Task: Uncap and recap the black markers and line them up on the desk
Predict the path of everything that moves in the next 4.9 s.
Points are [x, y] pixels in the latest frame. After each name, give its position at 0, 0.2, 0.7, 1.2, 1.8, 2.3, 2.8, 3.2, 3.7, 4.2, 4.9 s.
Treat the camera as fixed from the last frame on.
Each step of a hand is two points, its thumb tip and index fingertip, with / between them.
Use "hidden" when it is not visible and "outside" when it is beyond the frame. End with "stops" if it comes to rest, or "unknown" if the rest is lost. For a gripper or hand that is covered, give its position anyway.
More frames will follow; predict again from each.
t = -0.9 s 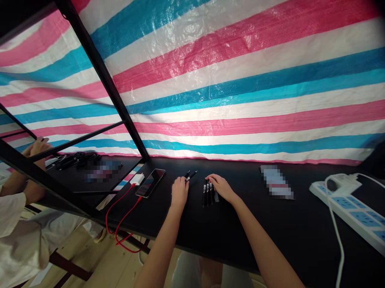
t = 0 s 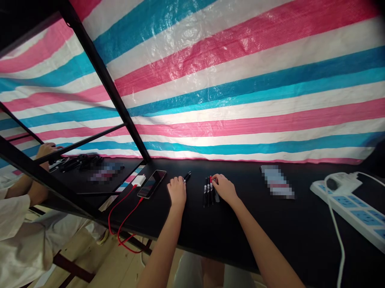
black marker with white label: [205, 191] [205, 191] [205, 191] [202, 187] [201, 178] [202, 180] [202, 180] [203, 180] [201, 177] [190, 179] [186, 180]
thin ink refill: hidden hidden hidden hidden [219, 177] [219, 171] [220, 170] [221, 170] [211, 169] hidden hidden
left hand: [184, 183]/[183, 181] [184, 183]/[183, 181] [205, 187]/[202, 182] [202, 190]/[200, 190] [197, 183]/[199, 183] [198, 183]/[200, 183] [198, 184]/[200, 183] [199, 184]/[200, 183] [197, 183]/[199, 181] [187, 183]/[186, 183] [182, 185]/[180, 183]
right hand: [214, 181]/[213, 181] [218, 181]/[220, 183] [219, 185]/[219, 183] [222, 185]/[222, 183] [220, 174]/[218, 177] [224, 169]/[220, 169] [228, 168]/[224, 168] [228, 168]/[225, 168] [213, 174]/[211, 177] [220, 171]/[216, 172] [217, 174]/[213, 176]

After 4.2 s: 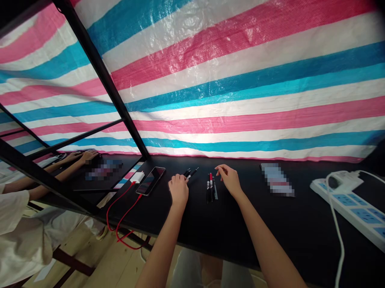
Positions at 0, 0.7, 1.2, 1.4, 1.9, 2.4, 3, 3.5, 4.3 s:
black marker with white label: [189, 176] [185, 177] [181, 182] stops
black marker with white label: [208, 188] [208, 188] [208, 188] [208, 188] [207, 186] [200, 186] [195, 184] [200, 180] [200, 178]
left hand: [186, 181]/[185, 180] [181, 183]/[179, 180] [195, 181]/[193, 181] [205, 188]/[203, 181] [208, 191]/[208, 185] [206, 190]/[203, 189] [198, 188]/[198, 179] [197, 183]/[197, 176] [196, 182]/[198, 176]
right hand: [220, 168]/[216, 170] [217, 172]/[213, 174] [213, 183]/[216, 183] [213, 183]/[216, 183] [214, 184]/[216, 183] [215, 183]/[216, 184] [214, 182]/[215, 186] [221, 169]/[217, 171] [225, 167]/[222, 167]

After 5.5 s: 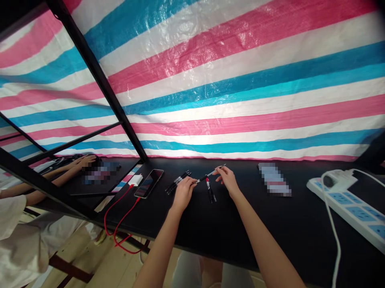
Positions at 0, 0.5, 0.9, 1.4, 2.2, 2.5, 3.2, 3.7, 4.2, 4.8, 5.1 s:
black marker with white label: [199, 181] [197, 178] [190, 180] [185, 181] [186, 179] [180, 184] stops
marker with red grip: [209, 187] [209, 187] [209, 187] [209, 187] [209, 187] [208, 186] [202, 185] [201, 186] [200, 185] [201, 181] [201, 181]
thin ink refill: [214, 196] [214, 196] [214, 196] [214, 196] [214, 196] [214, 196] [212, 183] [215, 180] [221, 181] [220, 169] [221, 169]
left hand: [195, 184]/[199, 182] [194, 182]/[197, 181] [188, 183]/[189, 182] [182, 185]/[183, 183] [183, 183]/[183, 180] [203, 190]/[205, 183] [205, 192]/[206, 191] [199, 191]/[201, 185] [197, 188]/[199, 187] [198, 186]/[201, 184] [198, 186]/[201, 183]
right hand: [218, 169]/[215, 170] [212, 172]/[208, 174] [212, 175]/[207, 177] [211, 176]/[207, 178] [213, 177]/[210, 180] [211, 183]/[214, 183] [217, 184]/[218, 184] [216, 182]/[218, 184] [222, 173]/[220, 176] [229, 166]/[225, 166] [229, 166]/[225, 166]

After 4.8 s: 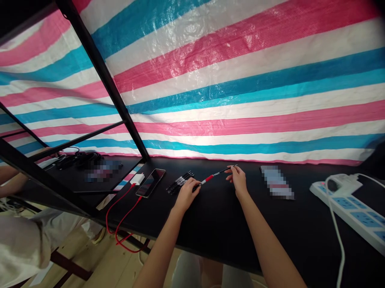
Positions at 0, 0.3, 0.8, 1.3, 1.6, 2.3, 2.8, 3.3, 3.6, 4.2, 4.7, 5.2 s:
marker with red grip: [203, 182] [203, 182] [204, 181] [204, 181] [202, 181] [189, 181] [189, 182] [191, 181] [188, 183] [189, 182] [194, 180] [200, 182]
left hand: [200, 186]/[203, 184] [200, 186]/[203, 184] [200, 186]/[203, 184] [200, 186]/[203, 182] [200, 185]/[202, 181] [189, 182]/[190, 181] [188, 183]/[188, 183] [194, 183]/[194, 180] [202, 189]/[202, 191] [191, 185]/[190, 180] [193, 182]/[191, 182] [200, 184]/[198, 183]
right hand: [231, 167]/[228, 167] [232, 168]/[228, 168] [232, 168]/[228, 169] [215, 173]/[210, 174] [212, 174]/[207, 175] [209, 178]/[206, 177] [209, 179]/[205, 179] [209, 179]/[205, 180] [210, 182]/[210, 185] [210, 182]/[210, 185] [208, 182]/[206, 182] [209, 175]/[203, 178]

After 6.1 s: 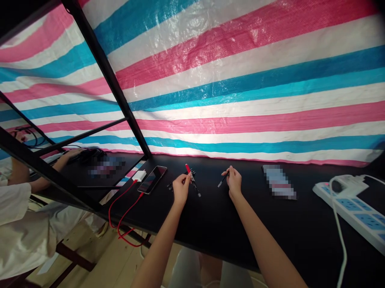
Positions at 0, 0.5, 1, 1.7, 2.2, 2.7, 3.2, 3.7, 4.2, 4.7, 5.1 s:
black marker with white label: [184, 182] [184, 182] [184, 182] [184, 182] [192, 180] [199, 180] [198, 178] [194, 183] [201, 188] stops
marker with red grip: [192, 179] [203, 183] [206, 188] stops
thin ink refill: hidden hidden hidden hidden hidden hidden [214, 171] [222, 178] [213, 187] [209, 189] [209, 190]
thin ink refill: [223, 178] [218, 191] [216, 190] [210, 190] [209, 193] stops
left hand: [190, 174]/[192, 181] [202, 184]/[202, 177] [209, 191]/[209, 184] [193, 182]/[192, 177] [190, 181]/[188, 181] [200, 182]/[198, 180] [197, 181]/[197, 179] [195, 178]/[193, 184] [202, 185]/[198, 191] stops
right hand: [231, 166]/[225, 172] [212, 174]/[211, 180] [211, 180]/[210, 177] [210, 182]/[206, 177] [210, 181]/[205, 178] [210, 173]/[205, 173] [224, 167]/[222, 167] [230, 164]/[229, 168] [214, 177]/[215, 171] [211, 184]/[210, 178] [211, 185]/[210, 179]

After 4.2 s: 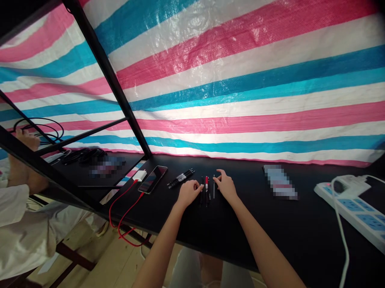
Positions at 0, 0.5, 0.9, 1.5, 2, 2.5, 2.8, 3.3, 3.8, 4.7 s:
black marker with white label: [183, 179] [183, 179] [183, 179] [183, 179] [190, 178] [199, 180] [199, 180] [194, 176] [198, 187] [201, 190]
thin ink refill: hidden hidden hidden hidden hidden hidden hidden [224, 176] [219, 189] [213, 191]
left hand: [203, 185]/[199, 191] [204, 186]/[200, 190] [205, 187]/[201, 191] [191, 181]/[190, 178] [187, 181]/[185, 178] [199, 181]/[198, 180] [200, 182]/[201, 179] [195, 177]/[193, 179] [199, 184]/[195, 190] [197, 183]/[196, 185]
right hand: [215, 177]/[216, 172] [212, 184]/[211, 178] [212, 185]/[211, 180] [212, 182]/[211, 180] [212, 181]/[211, 180] [208, 176]/[203, 175] [211, 172]/[205, 172] [231, 164]/[227, 171] [215, 178]/[213, 178] [212, 184]/[210, 180]

